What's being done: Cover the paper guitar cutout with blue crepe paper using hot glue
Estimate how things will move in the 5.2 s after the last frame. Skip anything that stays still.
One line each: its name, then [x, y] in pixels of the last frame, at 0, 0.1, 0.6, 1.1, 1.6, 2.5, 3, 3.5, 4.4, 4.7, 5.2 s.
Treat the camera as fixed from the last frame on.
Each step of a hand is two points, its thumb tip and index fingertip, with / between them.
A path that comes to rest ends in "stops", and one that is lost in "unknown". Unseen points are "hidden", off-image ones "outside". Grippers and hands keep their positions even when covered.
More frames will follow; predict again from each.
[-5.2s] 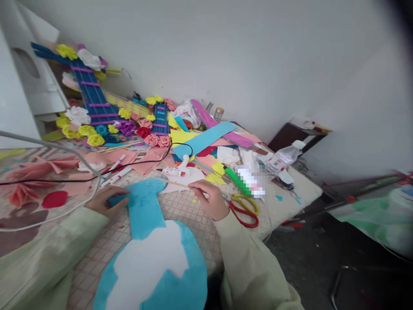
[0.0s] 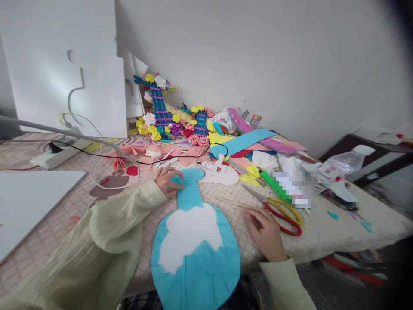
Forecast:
right hand: [248, 216]/[244, 213] [248, 216]/[244, 213] [249, 216]/[244, 213] [256, 213]/[251, 210] [281, 171]/[276, 164] [315, 194]/[305, 186] [298, 187]/[290, 179] [279, 173]/[273, 164] [314, 194]/[305, 187] [315, 192]/[305, 185] [257, 186]/[251, 184]

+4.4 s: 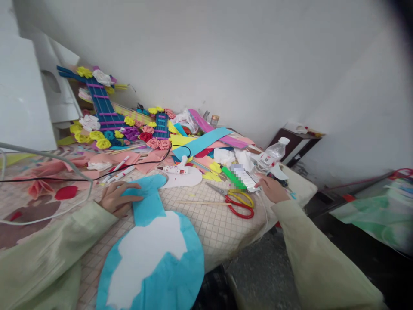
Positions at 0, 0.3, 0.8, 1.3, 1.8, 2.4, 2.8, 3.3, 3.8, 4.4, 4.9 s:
blue and white paper guitar cutout: [152, 242] [153, 242] [155, 245] [155, 243] [158, 241] [158, 244] [160, 244] [159, 247] [160, 248] [157, 236] [151, 251]
white hot glue gun: [176, 169] [176, 169] [176, 169] [176, 169] [177, 169] [173, 159] [177, 184] [178, 183] [176, 188] [206, 153] [189, 178]
left hand: [130, 200]/[141, 201] [131, 200]/[141, 201] [134, 199]/[144, 196] [128, 200]/[142, 199] [134, 196]/[140, 186] [140, 199]/[140, 181] [143, 198]/[141, 182] [146, 198]/[141, 181] [136, 191]/[137, 179] [120, 185]/[114, 168] [123, 187]/[124, 182]
right hand: [260, 181]/[254, 175] [260, 179]/[254, 174] [217, 183]/[213, 182] [193, 164]/[181, 159] [184, 164]/[175, 165] [172, 167]/[171, 165] [179, 184]/[178, 183] [179, 183]/[179, 182] [179, 185]/[178, 186] [200, 164]/[195, 167] unknown

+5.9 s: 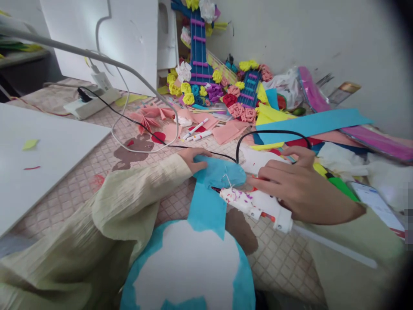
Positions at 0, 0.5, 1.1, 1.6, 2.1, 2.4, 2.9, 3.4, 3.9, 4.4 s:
white hot glue gun: [257, 207] [250, 204] stops
right hand: [271, 186]/[252, 188] [262, 184]/[248, 187] [264, 183]/[249, 188] [261, 187]/[246, 189] [259, 187]/[247, 190] [257, 190]/[244, 190] [257, 192]/[246, 191] [255, 191]/[246, 192] [255, 190]/[248, 194] [250, 193]/[252, 193]

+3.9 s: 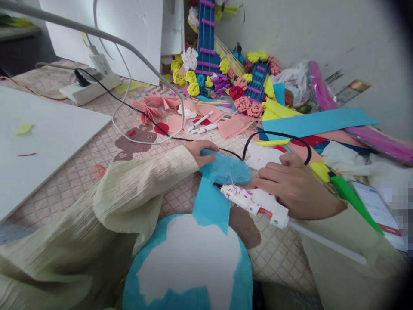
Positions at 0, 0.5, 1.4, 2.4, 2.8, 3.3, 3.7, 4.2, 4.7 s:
blue and white paper guitar cutout: [199, 243] [199, 243] [199, 244] [199, 244] [199, 244] [199, 244] [198, 241] [200, 224] [200, 227]
white hot glue gun: [256, 202] [256, 202] [256, 200] [257, 198] [257, 200] [259, 197] [288, 188] [274, 147] [268, 148]
right hand: [264, 185]/[255, 189] [259, 188]/[259, 189] [257, 187]/[265, 189] [259, 187]/[267, 190] [257, 190]/[266, 191] [258, 188]/[268, 189] [287, 174]/[279, 174] [292, 143]/[273, 137] [296, 195]/[291, 193]

